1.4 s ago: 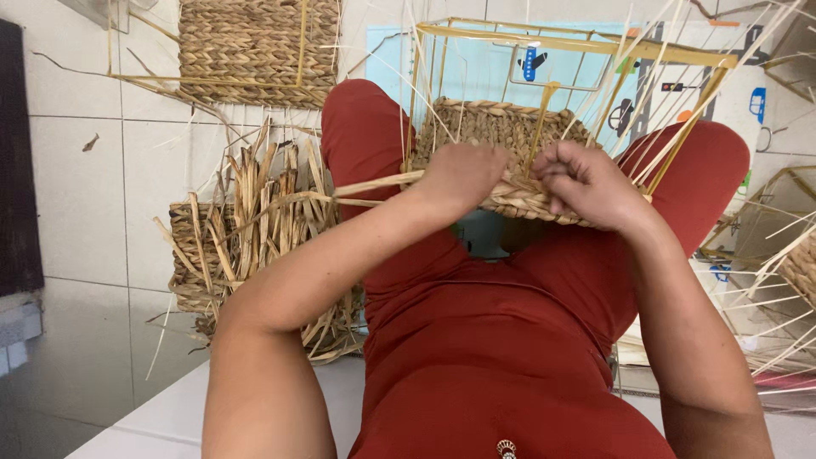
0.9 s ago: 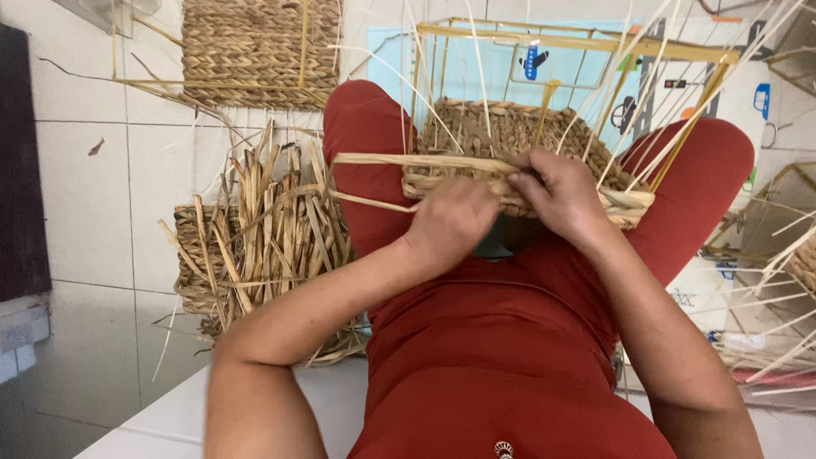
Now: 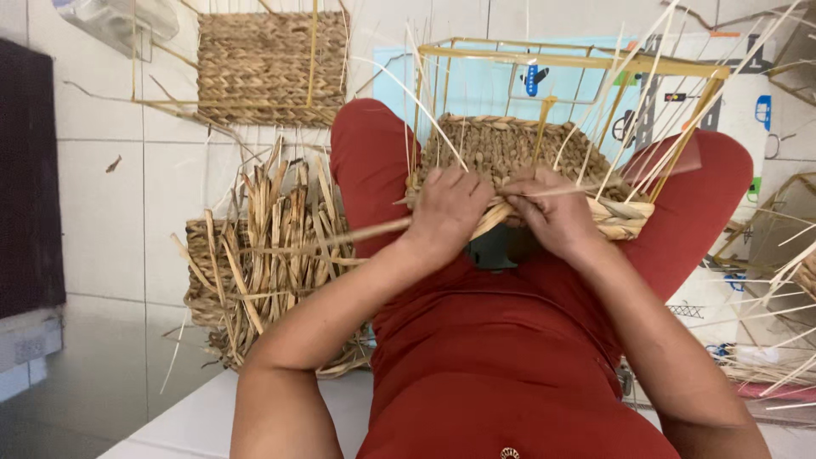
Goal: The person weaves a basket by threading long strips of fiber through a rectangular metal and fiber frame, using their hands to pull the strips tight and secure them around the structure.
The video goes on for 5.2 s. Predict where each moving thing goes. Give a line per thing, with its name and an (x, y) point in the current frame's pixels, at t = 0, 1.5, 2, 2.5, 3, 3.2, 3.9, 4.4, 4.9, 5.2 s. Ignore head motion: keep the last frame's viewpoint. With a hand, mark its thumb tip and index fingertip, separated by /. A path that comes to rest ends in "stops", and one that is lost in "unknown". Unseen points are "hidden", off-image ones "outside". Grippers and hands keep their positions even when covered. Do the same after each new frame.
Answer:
woven basket with gold metal frame: (548, 147) (550, 147) (547, 143) (548, 143) (551, 141) (550, 141) (554, 135) (565, 141) (562, 145) (564, 152)
long tan fiber strip: (363, 233) (371, 260) (454, 230) (367, 242) (480, 209) (373, 247) (401, 174) (398, 167) (358, 209) (351, 196)
long tan fiber strip: (491, 219) (392, 180) (357, 216) (367, 212) (373, 209) (375, 207) (365, 204) (372, 229) (449, 211) (417, 210)
left hand: (484, 195)/(487, 184) (485, 203)/(498, 214) (448, 198)/(447, 192) (454, 223)/(456, 201) (472, 215)/(464, 210) (469, 221)/(471, 209) (457, 200)/(457, 194) (452, 200)/(468, 204) (441, 197)/(438, 192) (435, 186)/(432, 185)
right hand: (505, 196)/(497, 191) (493, 190)/(497, 189) (490, 185)/(491, 184) (494, 180)/(492, 176) (495, 181)/(494, 177) (493, 181)/(492, 175) (470, 185)/(472, 181) (472, 185)/(478, 182) (465, 187)/(464, 181) (467, 185)/(465, 176)

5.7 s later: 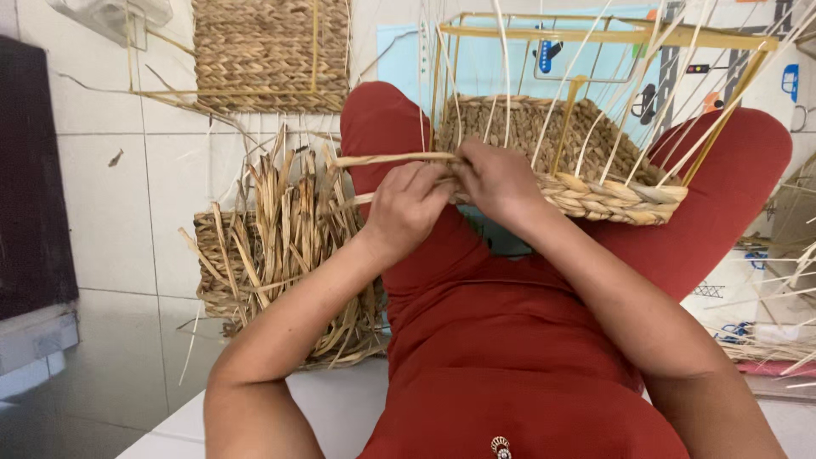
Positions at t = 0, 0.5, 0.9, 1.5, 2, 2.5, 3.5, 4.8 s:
woven basket with gold metal frame: (580, 128) (584, 132) (583, 126) (584, 133) (588, 131) (584, 134) (585, 133) (608, 105)
long tan fiber strip: (389, 158) (399, 130) (344, 151) (353, 166) (402, 180) (348, 161) (375, 192) (405, 219)
long tan fiber strip: (365, 199) (415, 233) (416, 232) (412, 195) (408, 163) (384, 95) (359, 168) (322, 140)
left hand: (447, 184)/(444, 178) (441, 167)/(451, 176) (425, 166)/(422, 155) (429, 190)/(432, 174) (395, 156)/(386, 159) (430, 153)/(428, 137) (299, 166)/(297, 178) (444, 206)/(443, 187)
right hand: (456, 170)/(466, 170) (467, 167)/(475, 163) (454, 180)/(447, 174) (460, 169)/(455, 163) (433, 179)/(446, 184) (443, 169)/(449, 162) (436, 174)/(438, 166) (470, 130)/(478, 119)

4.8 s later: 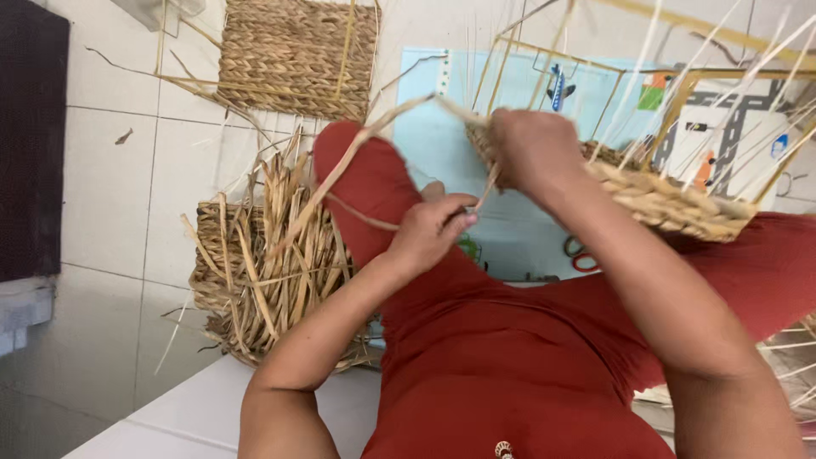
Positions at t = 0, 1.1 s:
woven basket with gold metal frame: (631, 134) (539, 145)
long tan fiber strip: (427, 223) (612, 326)
long tan fiber strip: (357, 140) (527, 138)
left hand: (466, 214)/(466, 196) (390, 109)/(382, 105)
right hand: (498, 145)/(507, 136) (667, 208)/(665, 210)

